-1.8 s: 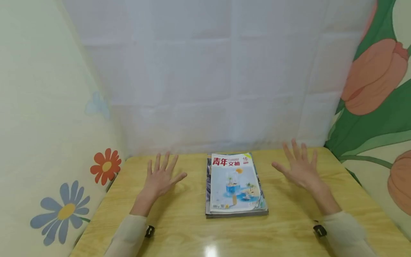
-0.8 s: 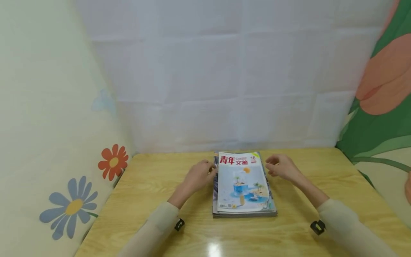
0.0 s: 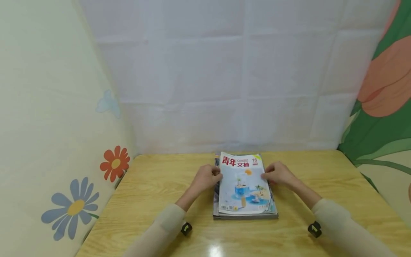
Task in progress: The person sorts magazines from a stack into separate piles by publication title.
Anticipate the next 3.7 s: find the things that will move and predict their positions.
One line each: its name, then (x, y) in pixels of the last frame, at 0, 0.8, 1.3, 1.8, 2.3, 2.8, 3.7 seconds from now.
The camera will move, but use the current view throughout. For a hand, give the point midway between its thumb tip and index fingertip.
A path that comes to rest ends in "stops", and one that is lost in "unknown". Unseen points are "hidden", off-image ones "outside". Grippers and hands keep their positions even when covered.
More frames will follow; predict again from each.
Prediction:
white magazine with red title and popsicle cover: (243, 182) (246, 177) (249, 171) (263, 165) (287, 167) (305, 172) (305, 176)
left hand: (209, 173) (212, 168) (214, 162) (225, 158) (248, 159) (266, 166) (266, 164)
right hand: (249, 174) (250, 173) (256, 166) (274, 158) (296, 161) (309, 163) (312, 162)

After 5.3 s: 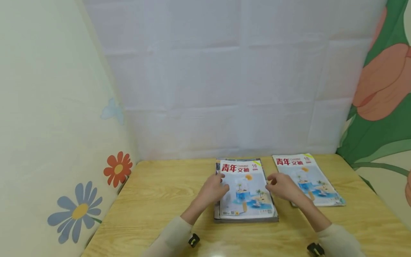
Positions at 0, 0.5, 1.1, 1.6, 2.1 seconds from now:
white magazine with red title and popsicle cover: (245, 188) (245, 188) (246, 188) (247, 185) (249, 175)
left hand: (214, 180) (213, 180) (210, 176) (213, 173) (212, 168)
right hand: (252, 182) (251, 188) (251, 186) (251, 183) (253, 172)

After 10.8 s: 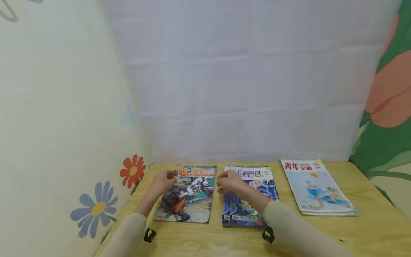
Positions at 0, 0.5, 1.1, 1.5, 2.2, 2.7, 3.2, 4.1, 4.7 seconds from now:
purple illustrated magazine: (254, 194) (254, 194) (254, 194) (254, 194) (256, 195) (258, 195) (259, 194) (269, 184) (287, 179)
left hand: (163, 176) (190, 178) (213, 182) (218, 182) (217, 181) (222, 180) (224, 180) (233, 170) (248, 168)
right hand: (205, 180) (221, 177) (255, 179) (260, 186) (261, 192) (262, 193) (263, 192) (277, 186) (298, 182)

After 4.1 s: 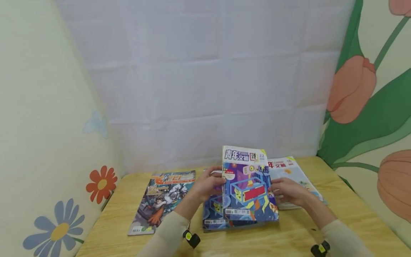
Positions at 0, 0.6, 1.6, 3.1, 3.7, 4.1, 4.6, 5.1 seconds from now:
purple illustrated magazine: (249, 183) (265, 177) (290, 179) stops
purple illustrated magazine: (217, 206) (217, 206) (217, 206) (217, 206) (217, 206) (217, 206) (217, 206) (225, 195)
left hand: (212, 173) (228, 170) (252, 174) (243, 166) (226, 176) (213, 180) (194, 188) (192, 193)
right hand: (255, 185) (274, 179) (299, 180) (294, 173) (270, 184) (254, 189) (242, 192) (236, 196)

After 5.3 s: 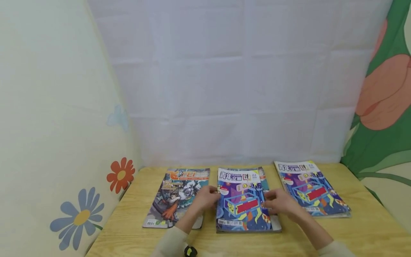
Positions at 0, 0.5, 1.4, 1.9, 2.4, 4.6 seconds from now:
purple illustrated magazine: (242, 199) (243, 198) (247, 190) (259, 188) (277, 190) (308, 187)
left hand: (206, 190) (208, 190) (211, 184) (221, 183) (239, 183) (269, 180)
right hand: (249, 199) (250, 198) (257, 188) (272, 192) (291, 201) unknown

